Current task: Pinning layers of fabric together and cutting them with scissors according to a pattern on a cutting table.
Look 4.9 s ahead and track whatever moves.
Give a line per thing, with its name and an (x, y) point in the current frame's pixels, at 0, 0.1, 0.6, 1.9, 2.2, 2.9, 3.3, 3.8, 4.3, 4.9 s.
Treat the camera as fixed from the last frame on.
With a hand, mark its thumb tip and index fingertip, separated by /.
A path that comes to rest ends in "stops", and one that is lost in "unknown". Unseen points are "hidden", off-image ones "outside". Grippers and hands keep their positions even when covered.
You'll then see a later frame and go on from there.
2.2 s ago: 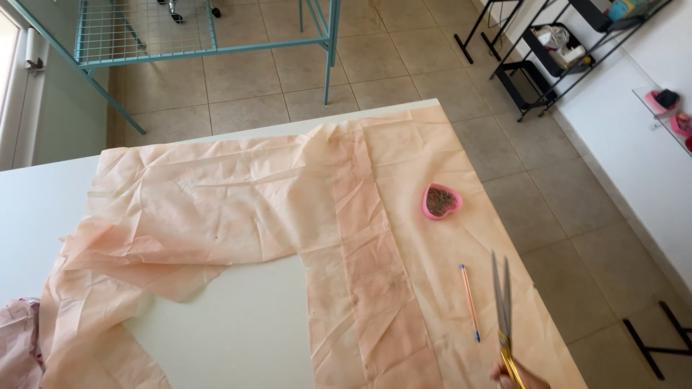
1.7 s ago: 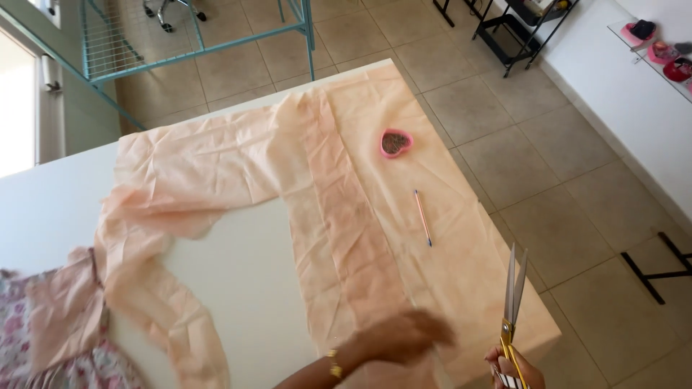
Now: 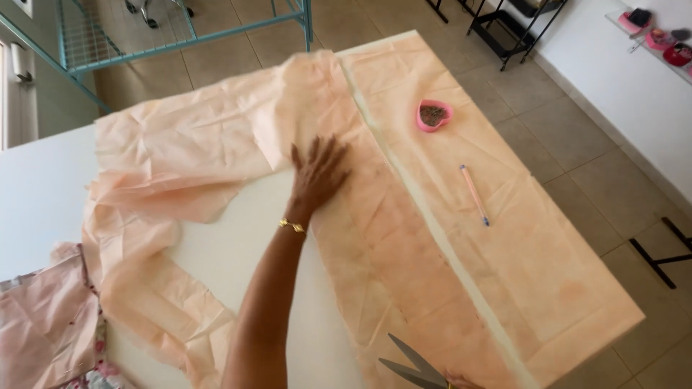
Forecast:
gold-handled scissors: hidden (429, 374) (441, 354) hidden hidden outside outside outside outside outside
pinned peach fabric layers: (381, 243) (378, 239) (364, 231) (370, 256) (374, 256) (379, 276) (378, 280) (378, 281) (377, 284) (373, 289)
left hand: (348, 170)/(347, 145) (330, 159)/(328, 134) (296, 123)/(283, 103) outside outside outside outside stops

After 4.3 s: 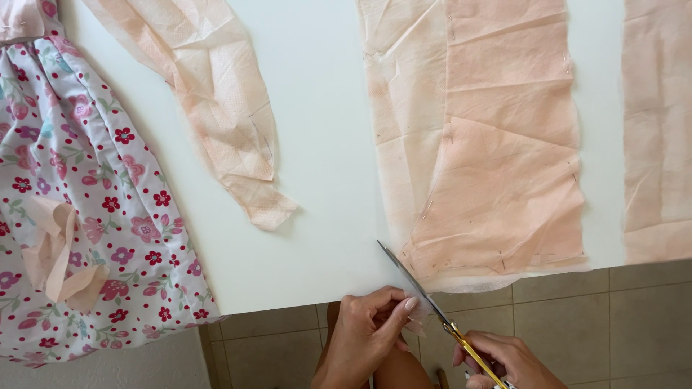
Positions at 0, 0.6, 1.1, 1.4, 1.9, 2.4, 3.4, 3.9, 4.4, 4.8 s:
gold-handled scissors: (449, 325) (447, 322) (501, 374) (629, 297) (647, 278) (555, 324) outside outside outside outside
pinned peach fabric layers: (474, 73) (471, 72) (473, 65) (473, 65) (481, 36) (497, 23) outside outside (545, 38) (509, 65)
left hand: (415, 302)/(420, 310) (415, 301)/(419, 311) (390, 328)/(392, 314) (401, 219)/(431, 182) (446, 135)/(468, 73) (450, 141)/(474, 73) (569, 162)/(596, 98) (614, 192)/(620, 140) (586, 296)/(561, 292) (566, 278)/(573, 299)
right hand: (465, 382)/(461, 369) (462, 374)/(456, 361) (573, 374)/(586, 382) (585, 327)/(601, 296) (597, 301)/(608, 290) (522, 349)/(522, 337) outside outside outside outside

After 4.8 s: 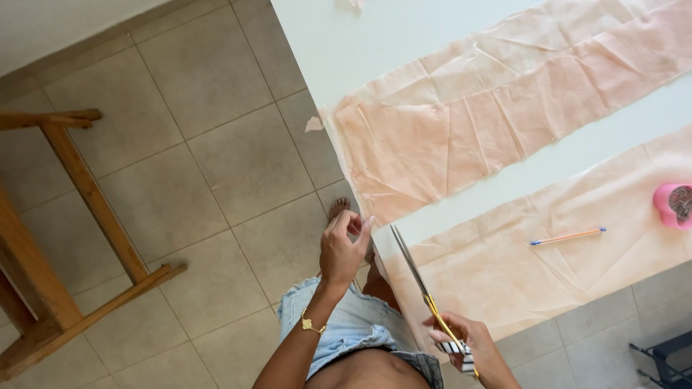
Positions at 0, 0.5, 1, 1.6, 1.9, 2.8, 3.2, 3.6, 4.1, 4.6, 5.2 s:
gold-handled scissors: (427, 297) (411, 278) (397, 256) (392, 253) (383, 240) (381, 232) (373, 219) (374, 215) (374, 212) (371, 215) (408, 293)
pinned peach fabric layers: (508, 103) (499, 100) (484, 102) (480, 101) (479, 98) (475, 95) (478, 94) (479, 92) (479, 92) (484, 89) (518, 81)
left hand: (373, 220)/(359, 231) (373, 226)/(373, 235) (368, 225)/(366, 234) (367, 226)/(365, 233) (367, 229)/(364, 234) (366, 230)/(364, 233) (367, 231)/(365, 233) (368, 230)/(366, 229) (369, 232)/(367, 231) (351, 229)/(352, 230) (346, 157)/(332, 168)
right hand: (438, 334)/(422, 327) (426, 321)/(411, 312) (400, 287)/(397, 290) (401, 289)/(403, 297) (397, 276)/(391, 279) (391, 264)/(390, 273) (382, 263)/(383, 259) (378, 245)/(377, 247) (376, 242)/(378, 244) (392, 259)/(377, 255) (403, 321)/(396, 335)

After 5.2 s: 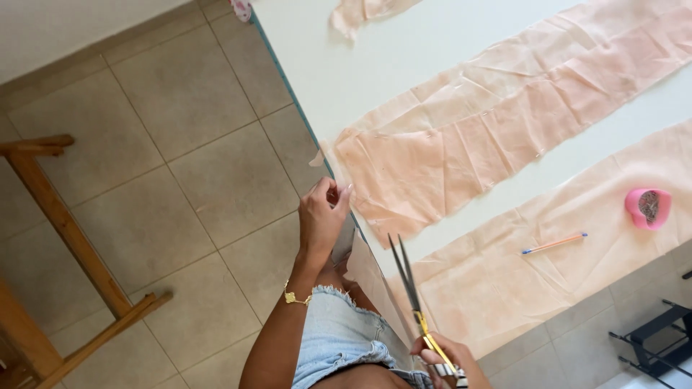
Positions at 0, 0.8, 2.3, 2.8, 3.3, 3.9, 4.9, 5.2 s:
gold-handled scissors: (418, 314) (351, 272) hidden hidden (365, 297) (366, 241) (378, 230) (383, 231)
pinned peach fabric layers: (508, 113) (496, 126) (477, 144) (477, 144) (476, 146) (475, 148) (488, 142) (490, 138)
left hand: (351, 189)/(339, 199) (353, 193)/(353, 196) (350, 187)/(339, 187) (352, 188)/(344, 190) (350, 187)/(344, 195) (346, 188)/(339, 193) (346, 185)/(341, 189) (347, 180)/(335, 185)
right hand: (417, 343)/(411, 357) (348, 296)/(333, 299) unknown

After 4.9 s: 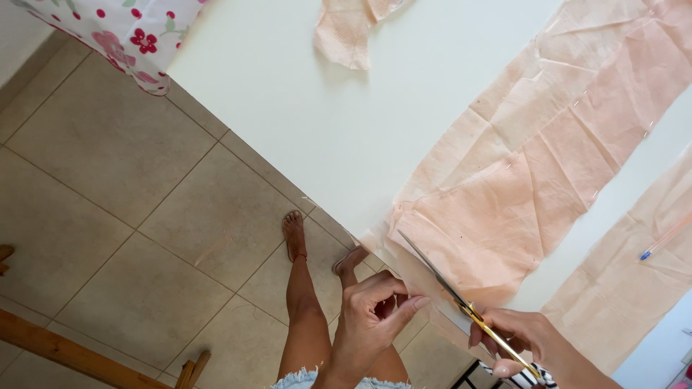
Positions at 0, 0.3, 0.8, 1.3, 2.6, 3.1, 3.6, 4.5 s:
gold-handled scissors: (467, 308) (470, 300) (474, 289) (467, 277) hidden hidden (529, 332) (437, 313)
pinned peach fabric layers: (562, 124) (564, 120) (565, 113) (570, 113) (610, 77) stops
thin peach fabric strip: (416, 276) (412, 273) (407, 266) (407, 261) (308, 276) (290, 255) outside outside
left hand: (429, 298)/(422, 302) (430, 293)/(413, 304) (426, 294)/(408, 304) (428, 296)/(415, 300) (307, 290)/(306, 295) (319, 260)/(319, 265) outside (414, 206)/(419, 173)
right hand: (483, 363)/(475, 350) (483, 356)/(493, 343) (494, 343)/(495, 329) (481, 329)/(486, 320) unknown

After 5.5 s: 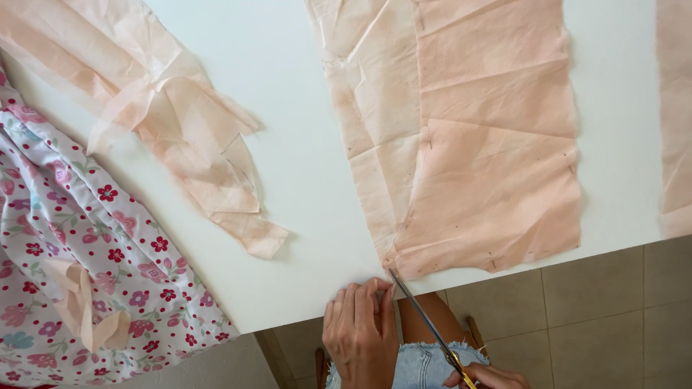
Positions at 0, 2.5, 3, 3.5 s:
gold-handled scissors: (451, 354) hidden (447, 343) (447, 337)
pinned peach fabric layers: (454, 76) (465, 81) (460, 88) (463, 87)
left hand: (387, 284)/(385, 294) (415, 286)/(413, 294) (405, 297)/(406, 306) (407, 293)/(406, 303)

